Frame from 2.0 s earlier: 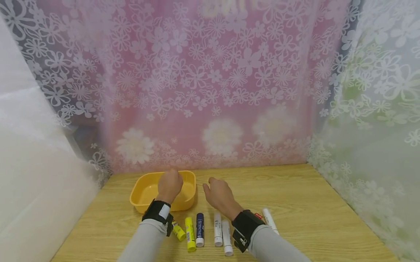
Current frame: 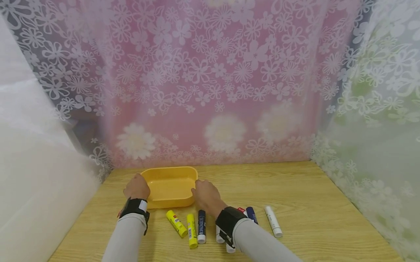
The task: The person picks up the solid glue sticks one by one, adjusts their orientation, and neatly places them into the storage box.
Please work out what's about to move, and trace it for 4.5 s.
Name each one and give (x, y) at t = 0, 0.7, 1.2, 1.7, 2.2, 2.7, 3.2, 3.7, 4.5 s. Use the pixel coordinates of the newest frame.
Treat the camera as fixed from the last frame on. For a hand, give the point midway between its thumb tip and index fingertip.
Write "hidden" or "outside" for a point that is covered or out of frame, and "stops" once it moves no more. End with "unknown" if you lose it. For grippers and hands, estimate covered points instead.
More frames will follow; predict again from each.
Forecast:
yellow plastic storage box: (166, 187) (175, 186) (185, 186) (197, 186) (209, 186) (217, 187) (221, 188) stops
left hand: (144, 182) (153, 183) (160, 188) (169, 189) (181, 192) (189, 192) (192, 190) (193, 192) (194, 188)
right hand: (198, 190) (209, 184) (220, 187) (231, 188) (245, 188) (254, 190) (258, 193) stops

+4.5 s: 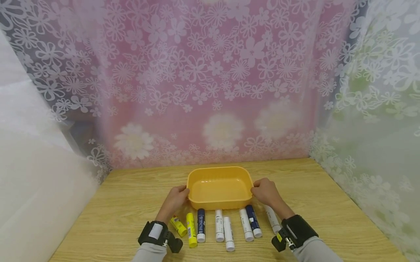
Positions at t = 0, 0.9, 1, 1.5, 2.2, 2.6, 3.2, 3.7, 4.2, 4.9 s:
right hand: (258, 192) (257, 192) (257, 192) (257, 192) (266, 183) (269, 198) (270, 209) (272, 211) stops

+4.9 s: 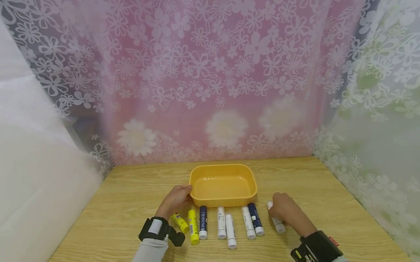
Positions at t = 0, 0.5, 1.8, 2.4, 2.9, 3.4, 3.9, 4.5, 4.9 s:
white glue stick: (276, 218) (271, 207) (216, 176) (202, 186) (200, 187) (200, 189) stops
right hand: (276, 211) (272, 202) (217, 174) (205, 184) stops

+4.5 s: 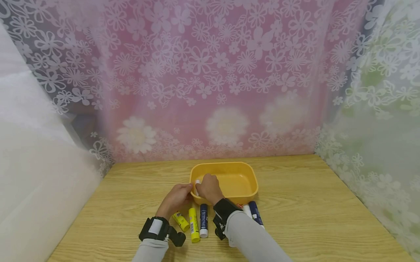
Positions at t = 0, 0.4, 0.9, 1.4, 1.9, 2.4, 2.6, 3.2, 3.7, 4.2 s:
right hand: (203, 186) (203, 185) (205, 182) (206, 181) (208, 178) (218, 178) (223, 179) (245, 185) (256, 196) (260, 209)

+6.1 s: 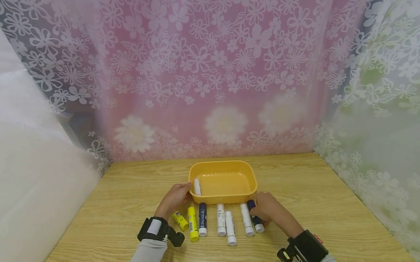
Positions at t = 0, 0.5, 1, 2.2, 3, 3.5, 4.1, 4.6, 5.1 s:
dark blue glue stick: (255, 216) (258, 214) (257, 212) (252, 209) (249, 203) (248, 203) (240, 193) (230, 188) (219, 178)
right hand: (259, 215) (261, 214) (259, 210) (253, 208) (250, 201) (250, 201) (240, 192) (230, 187) (218, 178)

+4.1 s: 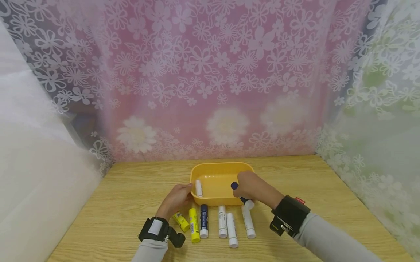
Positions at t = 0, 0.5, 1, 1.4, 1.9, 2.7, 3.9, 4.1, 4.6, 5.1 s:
dark blue glue stick: (242, 195) (232, 189) (221, 179) (216, 174) (214, 179) (208, 186) (204, 188) stops
right hand: (242, 194) (232, 189) (220, 180) (217, 173) (213, 177) (210, 183) (206, 185) (206, 185) (209, 187) (211, 187)

